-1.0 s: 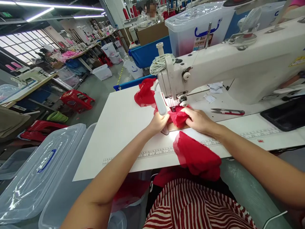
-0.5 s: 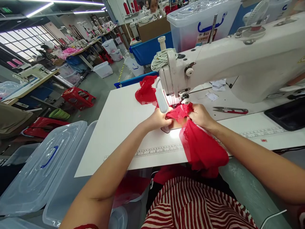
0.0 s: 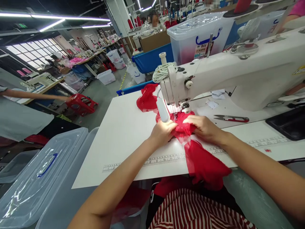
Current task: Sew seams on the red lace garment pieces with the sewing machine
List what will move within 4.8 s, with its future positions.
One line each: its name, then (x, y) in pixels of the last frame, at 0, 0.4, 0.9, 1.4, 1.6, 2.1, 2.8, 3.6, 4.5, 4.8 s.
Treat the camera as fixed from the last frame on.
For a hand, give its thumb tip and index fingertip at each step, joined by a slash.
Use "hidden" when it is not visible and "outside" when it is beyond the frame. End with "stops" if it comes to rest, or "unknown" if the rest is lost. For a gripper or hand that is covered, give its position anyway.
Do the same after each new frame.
red lace and mesh garment piece: (181, 126) (183, 129) (182, 130) (183, 131) (183, 131) (183, 130) (183, 129) (182, 128) (179, 120) (178, 121)
left hand: (172, 128)/(174, 130) (174, 129)/(179, 130) (182, 146)/(179, 129) (183, 147)/(180, 129) (183, 147)/(180, 128) (183, 143)/(179, 126) (184, 148)/(179, 126) (184, 144)/(177, 125) (169, 123)/(176, 122) (175, 129)/(178, 125)
right hand: (185, 126)/(186, 129) (188, 128)/(189, 133) (188, 126)/(181, 124) (191, 125)/(184, 124) (190, 125)/(184, 124) (190, 123)/(183, 123) (197, 125)/(189, 129) (196, 122)/(191, 127) (184, 124)/(186, 129) (184, 123)/(185, 127)

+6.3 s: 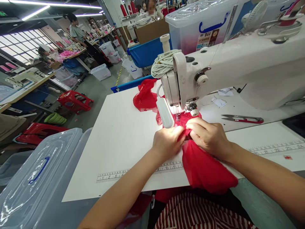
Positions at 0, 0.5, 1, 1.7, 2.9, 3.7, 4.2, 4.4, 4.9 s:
red lace and mesh garment piece: (183, 123) (185, 124) (185, 128) (185, 129) (183, 125) (182, 122) (181, 121) (181, 120) (178, 119)
left hand: (181, 133)/(178, 138) (182, 136)/(183, 138) (189, 155)/(186, 138) (192, 158)/(186, 136) (190, 148)/(181, 128) (195, 160)/(184, 132) (192, 152)/(181, 128) (190, 146)/(181, 126) (176, 126)/(178, 128)
right hand: (196, 128)/(189, 129) (203, 128)/(195, 132) (203, 132)/(198, 138) (198, 131)/(188, 130) (198, 126)/(189, 126) (197, 126)/(197, 135) (195, 123)/(192, 130) (195, 123)/(192, 129) (188, 126)/(186, 126)

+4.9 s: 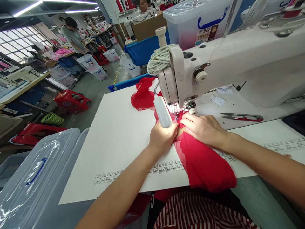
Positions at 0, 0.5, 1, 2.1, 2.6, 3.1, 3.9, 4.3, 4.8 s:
red lace and mesh garment piece: (176, 118) (176, 118) (177, 117) (174, 117) (172, 115) (172, 115) (164, 113) (158, 111) (152, 109)
red lace and mesh garment piece: (142, 95) (142, 95) (142, 95) (142, 95) (142, 95) (142, 95) (142, 95) (138, 94) (132, 90)
left hand: (175, 125)/(176, 128) (176, 126)/(180, 124) (178, 125)/(180, 126) (191, 142)/(179, 124) (193, 146)/(180, 124) (192, 144)/(178, 124) (174, 130)/(173, 122) (155, 109)/(153, 102) (133, 104)/(133, 96)
right hand: (187, 125)/(185, 125) (182, 123)/(183, 126) (189, 123)/(190, 128) (190, 121)/(192, 126) (191, 123)/(183, 125) (191, 122)/(182, 123) (192, 121)/(186, 126) (194, 118)/(185, 121) (195, 115)/(185, 114)

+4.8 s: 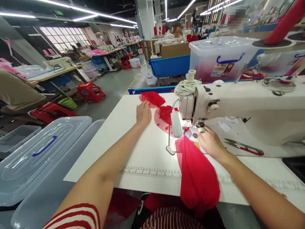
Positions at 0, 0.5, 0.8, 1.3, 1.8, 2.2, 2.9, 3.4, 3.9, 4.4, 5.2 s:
red lace and mesh garment piece: (197, 173) (198, 175) (198, 178) (199, 183) (211, 177) (203, 171) (199, 174) (200, 173) (199, 172) (196, 169) (196, 166)
left hand: (150, 110)/(151, 104) (193, 191)/(194, 179) (175, 172)/(182, 170) (222, 200)/(219, 194) (204, 170)/(217, 173) (209, 194)/(205, 199) (184, 154)/(188, 146) (190, 160)/(189, 163) (184, 148)/(175, 156) (186, 144)/(184, 149) (191, 159)/(187, 139)
right hand: (201, 134)/(192, 131) (207, 159)/(214, 165) (211, 168)/(213, 174) (201, 169)/(198, 169) (212, 153)/(199, 157) (214, 165)/(203, 157) (197, 152)/(201, 144) (205, 145)/(207, 150) (194, 151)/(185, 144) (201, 150)/(187, 144) (201, 148)/(188, 141)

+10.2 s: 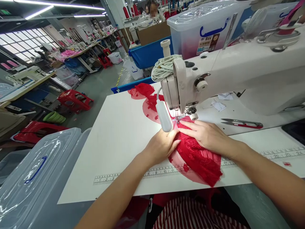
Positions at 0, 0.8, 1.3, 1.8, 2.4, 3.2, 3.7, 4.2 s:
red lace and mesh garment piece: (195, 154) (195, 153) (195, 151) (194, 151) (195, 151) (193, 148) (189, 143) (189, 144)
left hand: (180, 140)/(179, 135) (188, 156)/(181, 133) (188, 154)/(180, 130) (187, 150)/(178, 140) (188, 152)/(182, 133) (187, 154)/(181, 132) (183, 147)/(179, 128) (187, 149)/(179, 138)
right hand: (192, 133)/(179, 130) (192, 135)/(183, 130) (191, 132)/(183, 128) (198, 133)/(186, 136) (196, 132)/(186, 133) (197, 129)/(187, 131) (197, 127)/(185, 125) (195, 132)/(188, 136)

